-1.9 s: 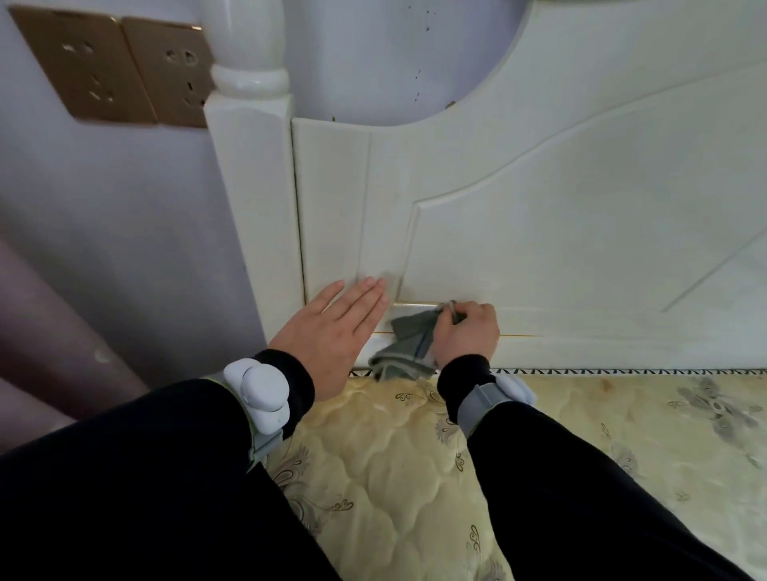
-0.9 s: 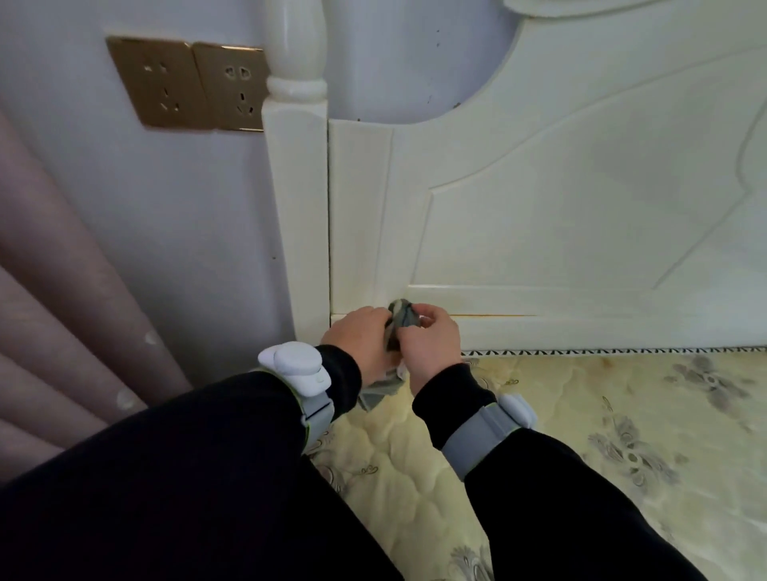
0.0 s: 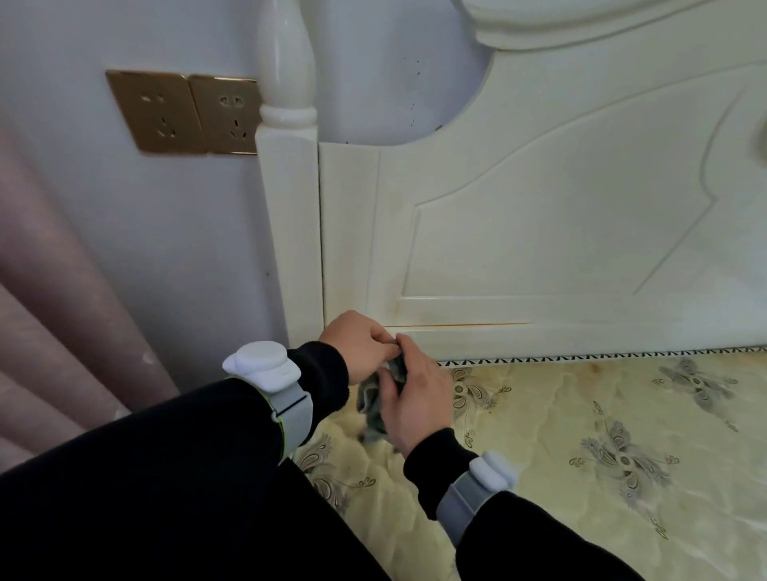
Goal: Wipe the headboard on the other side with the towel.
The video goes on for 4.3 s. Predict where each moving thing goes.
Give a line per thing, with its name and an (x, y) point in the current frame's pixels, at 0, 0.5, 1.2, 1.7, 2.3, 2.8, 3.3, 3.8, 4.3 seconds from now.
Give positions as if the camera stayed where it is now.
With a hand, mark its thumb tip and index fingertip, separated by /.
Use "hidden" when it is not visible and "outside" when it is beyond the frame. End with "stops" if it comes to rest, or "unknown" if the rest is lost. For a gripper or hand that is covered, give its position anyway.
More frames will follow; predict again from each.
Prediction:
gray-green striped towel: (379, 395) (363, 337) (331, 328) (338, 336) (371, 346) (382, 347) (376, 357) (361, 347) (341, 354)
left hand: (398, 348)/(400, 355) (301, 347)/(311, 285) (295, 331)/(308, 270) (297, 329)/(310, 268) (301, 335)/(312, 276) (300, 342)/(312, 286) (303, 345)/(315, 289) (316, 342)/(333, 290) (312, 345)/(325, 291)
right hand: (380, 369)/(396, 337) (366, 289)/(373, 278) (339, 312)/(337, 298) (350, 321)/(347, 303) (389, 310)/(391, 306) (398, 305)/(401, 299) (388, 323)/(392, 318) (370, 309)/(371, 303) (346, 323)/(345, 316)

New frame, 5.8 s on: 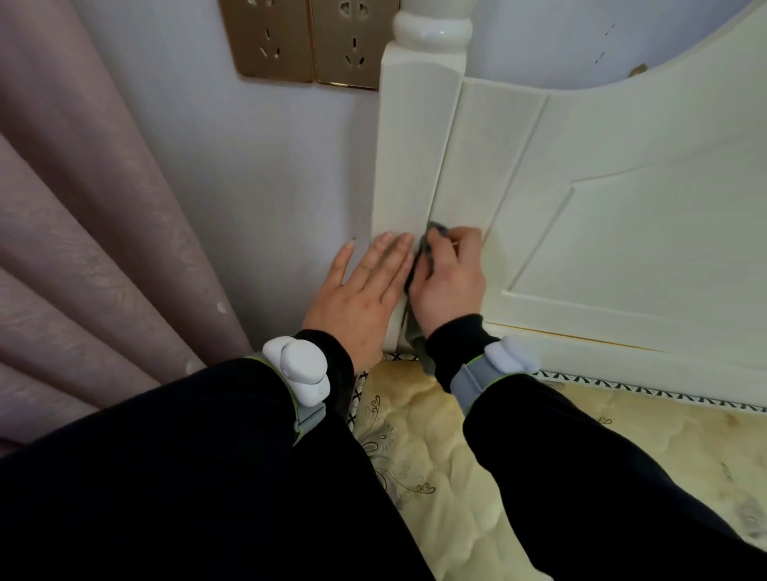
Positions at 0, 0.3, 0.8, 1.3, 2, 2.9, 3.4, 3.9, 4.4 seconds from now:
gray-green striped towel: (416, 305) (442, 317) (420, 344) (452, 340) (469, 340) (437, 327) (477, 346) (518, 352) (588, 363)
left hand: (375, 316)/(406, 246) (370, 314)/(406, 246) (376, 324)/(412, 259) (394, 324)/(428, 262) (380, 332)/(412, 270) (387, 333)/(415, 273) (399, 329)/(432, 272) (446, 332)/(485, 275) (461, 335)/(505, 278)
right hand: (427, 248)/(429, 233) (472, 261)/(476, 249) (435, 324)/(434, 308) (473, 294)/(478, 288) (507, 287)/(511, 287) (456, 287)/(458, 280) (532, 308)/(536, 307) (601, 311)/(602, 313) (682, 326)/(676, 328)

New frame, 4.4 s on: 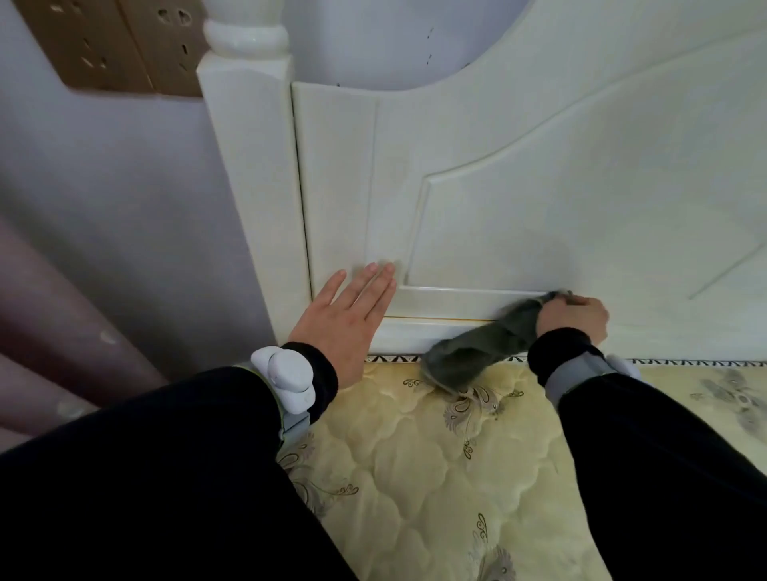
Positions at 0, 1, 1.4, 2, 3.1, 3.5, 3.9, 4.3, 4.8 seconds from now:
gray-green striped towel: (489, 343) (476, 336) (412, 347) (400, 361) (433, 390) (423, 364) (456, 311) (440, 285) (369, 254)
left hand: (358, 334)/(390, 273) (358, 334)/(390, 276) (417, 350)/(415, 306) (404, 322)/(401, 291) (432, 378)/(452, 335) (441, 328)/(429, 329) (350, 321)/(367, 259) (321, 315)/(342, 239) (310, 324)/(321, 246)
right hand: (559, 298)/(556, 300) (498, 285)/(500, 290) (418, 301)/(427, 302) (404, 364)/(431, 338) (450, 374)/(445, 357) (411, 358)/(435, 326) (459, 277)/(487, 277) (455, 257)/(481, 263) (374, 230)/(401, 218)

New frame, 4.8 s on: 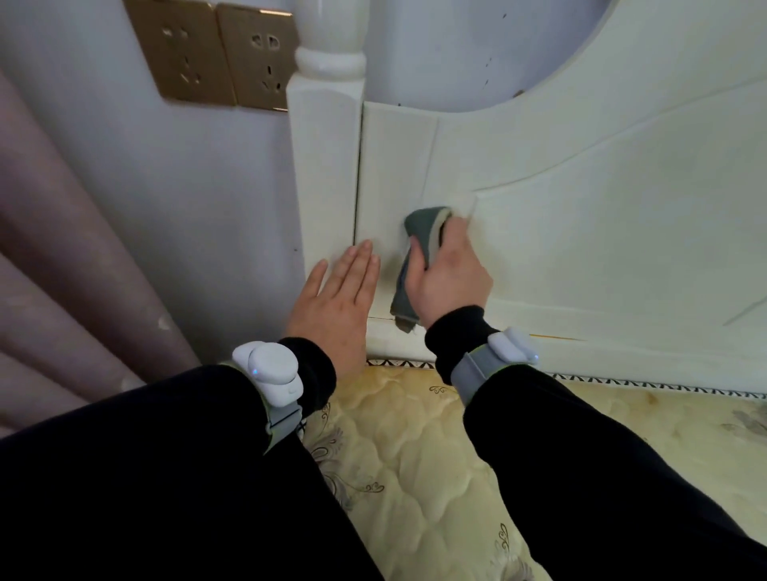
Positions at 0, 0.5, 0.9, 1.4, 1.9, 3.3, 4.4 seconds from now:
gray-green striped towel: (415, 261) (390, 290) (397, 296) (374, 332) (392, 344) (440, 349) (497, 356)
left hand: (355, 323)/(371, 251) (351, 326)/(368, 255) (347, 338)/(365, 268) (336, 355)/(350, 298) (334, 358)/(351, 306) (368, 370)/(392, 314) (398, 365)/(422, 311)
right hand: (422, 239)/(447, 229) (392, 273)/(405, 261) (399, 283)/(412, 273) (373, 313)/(389, 309) (393, 329)/(406, 323) (449, 337)/(452, 328) (506, 337)/(519, 339)

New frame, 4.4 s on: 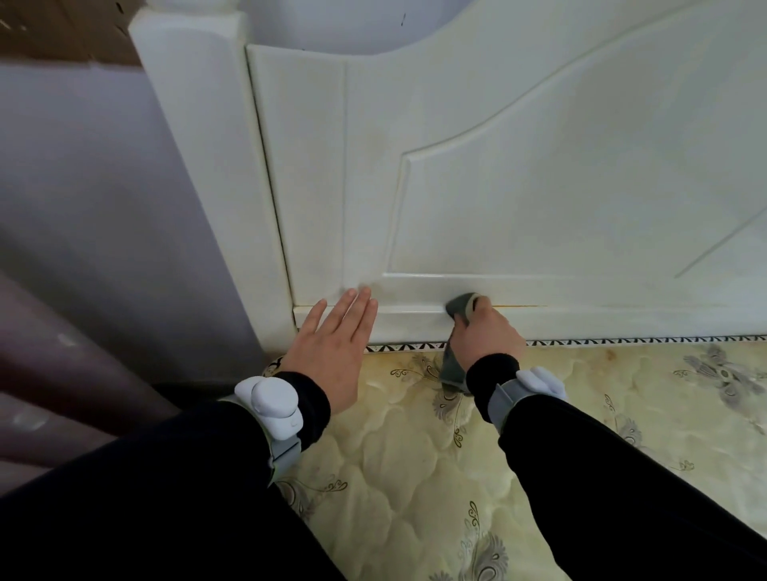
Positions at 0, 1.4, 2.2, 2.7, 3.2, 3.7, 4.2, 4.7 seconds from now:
gray-green striped towel: (457, 333) (561, 316) (574, 318) (422, 338) (379, 400) (370, 368) (374, 148) (411, 244)
left hand: (349, 357)/(370, 295) (354, 362)/(376, 305) (344, 346)/(369, 287) (336, 357)/(362, 299) (389, 429)/(398, 339) (369, 365)/(362, 336) (311, 262)/(328, 199) (269, 323)/(301, 245)
right hand: (464, 312)/(478, 313) (565, 309)/(573, 318) (575, 313)/(581, 326) (433, 311)/(443, 327) (384, 370)/(409, 354) (354, 396)/(394, 319) (390, 195)/(383, 138) (425, 278)/(400, 237)

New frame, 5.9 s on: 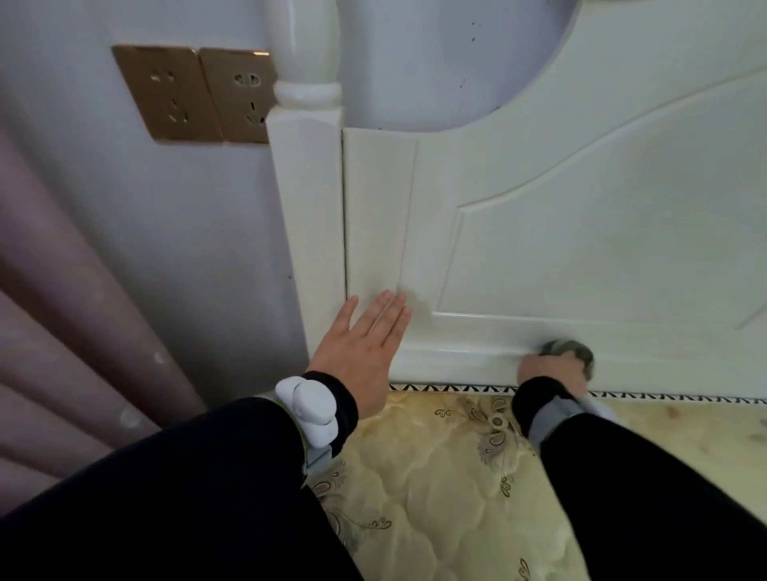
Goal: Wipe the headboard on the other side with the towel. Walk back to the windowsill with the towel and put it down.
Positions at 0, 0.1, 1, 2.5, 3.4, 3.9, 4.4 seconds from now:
gray-green striped towel: (567, 357) (499, 356) (575, 215) (240, 443) hidden hidden hidden
left hand: (380, 359)/(406, 301) (360, 366)/(384, 308) (396, 313)/(433, 247) (205, 381)/(248, 374) unknown
right hand: (550, 364)/(563, 364) (470, 363)/(500, 353) (575, 240)/(569, 203) (210, 450)/(269, 415) unknown

